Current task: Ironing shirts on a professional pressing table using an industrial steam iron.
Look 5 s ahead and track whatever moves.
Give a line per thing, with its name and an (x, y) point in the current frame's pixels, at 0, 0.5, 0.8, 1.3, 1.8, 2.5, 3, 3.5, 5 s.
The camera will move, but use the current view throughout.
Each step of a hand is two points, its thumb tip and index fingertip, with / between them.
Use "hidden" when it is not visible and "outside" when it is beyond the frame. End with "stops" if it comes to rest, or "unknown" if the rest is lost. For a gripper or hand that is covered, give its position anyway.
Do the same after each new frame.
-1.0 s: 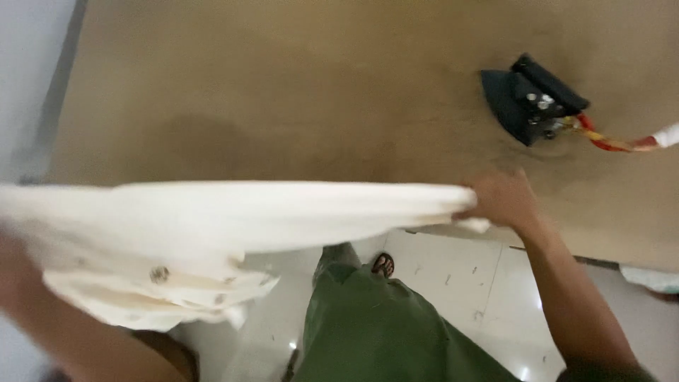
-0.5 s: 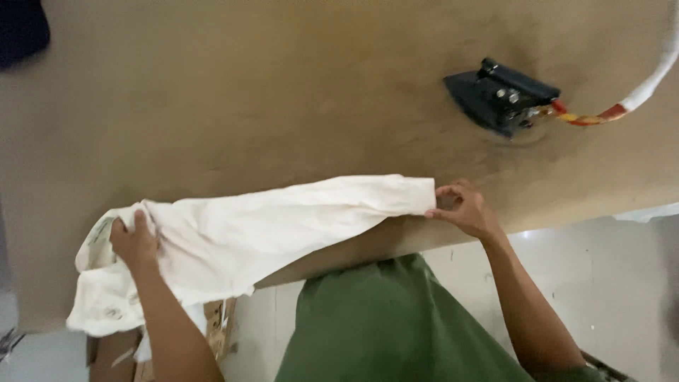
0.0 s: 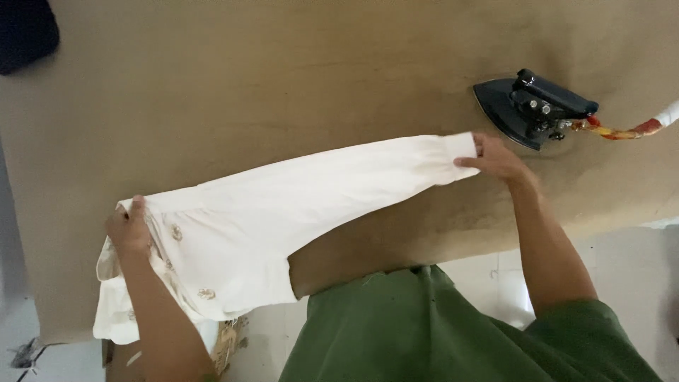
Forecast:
white long-sleeved blouse with decorative buttons: (244, 228) (245, 222) (251, 227) (250, 234) (245, 226) (245, 226) (245, 226) (252, 214) (223, 231)
black steam iron with hose: (530, 110) (530, 110) (530, 110) (530, 110) (530, 110) (461, 144) (361, 225) (350, 143) (447, 146)
left hand: (139, 194)/(127, 222) (131, 195)/(109, 214) (212, 195)/(193, 189) (289, 190)/(258, 171) (430, 168)/(412, 140) (320, 232)/(323, 208) (290, 251)/(281, 224) (155, 201)/(150, 206) (100, 267)/(108, 268)
right hand: (455, 164)/(457, 145) (448, 149)/(463, 126) (462, 134)/(466, 143) (456, 129)/(466, 136) (493, 107)/(521, 86) (433, 128)/(455, 119) (326, 243)/(341, 218) (323, 124)/(348, 121) (432, 122)/(465, 131)

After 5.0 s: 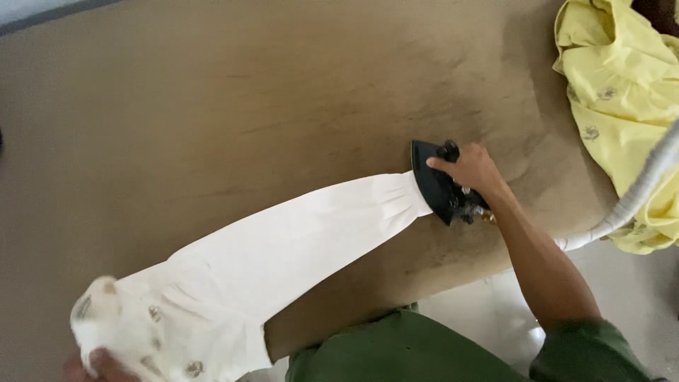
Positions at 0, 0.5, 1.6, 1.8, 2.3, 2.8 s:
white long-sleeved blouse with decorative buttons: (228, 286) (361, 268) (482, 308) (417, 264) (410, 256) (399, 242)
black steam iron with hose: (446, 183) (432, 99) (432, 99) (432, 99) (432, 99) (419, 110)
left hand: (104, 346)/(112, 341) (344, 256)/(331, 207) (184, 363)/(191, 343) (176, 332)/(179, 322) (173, 340)/(161, 356) (194, 342)/(184, 349)
right hand: (429, 160)/(462, 167) (372, 188)/(364, 181) (565, 191)/(561, 178) (451, 162)/(454, 168) (409, 187)/(419, 188) (403, 111)/(423, 107)

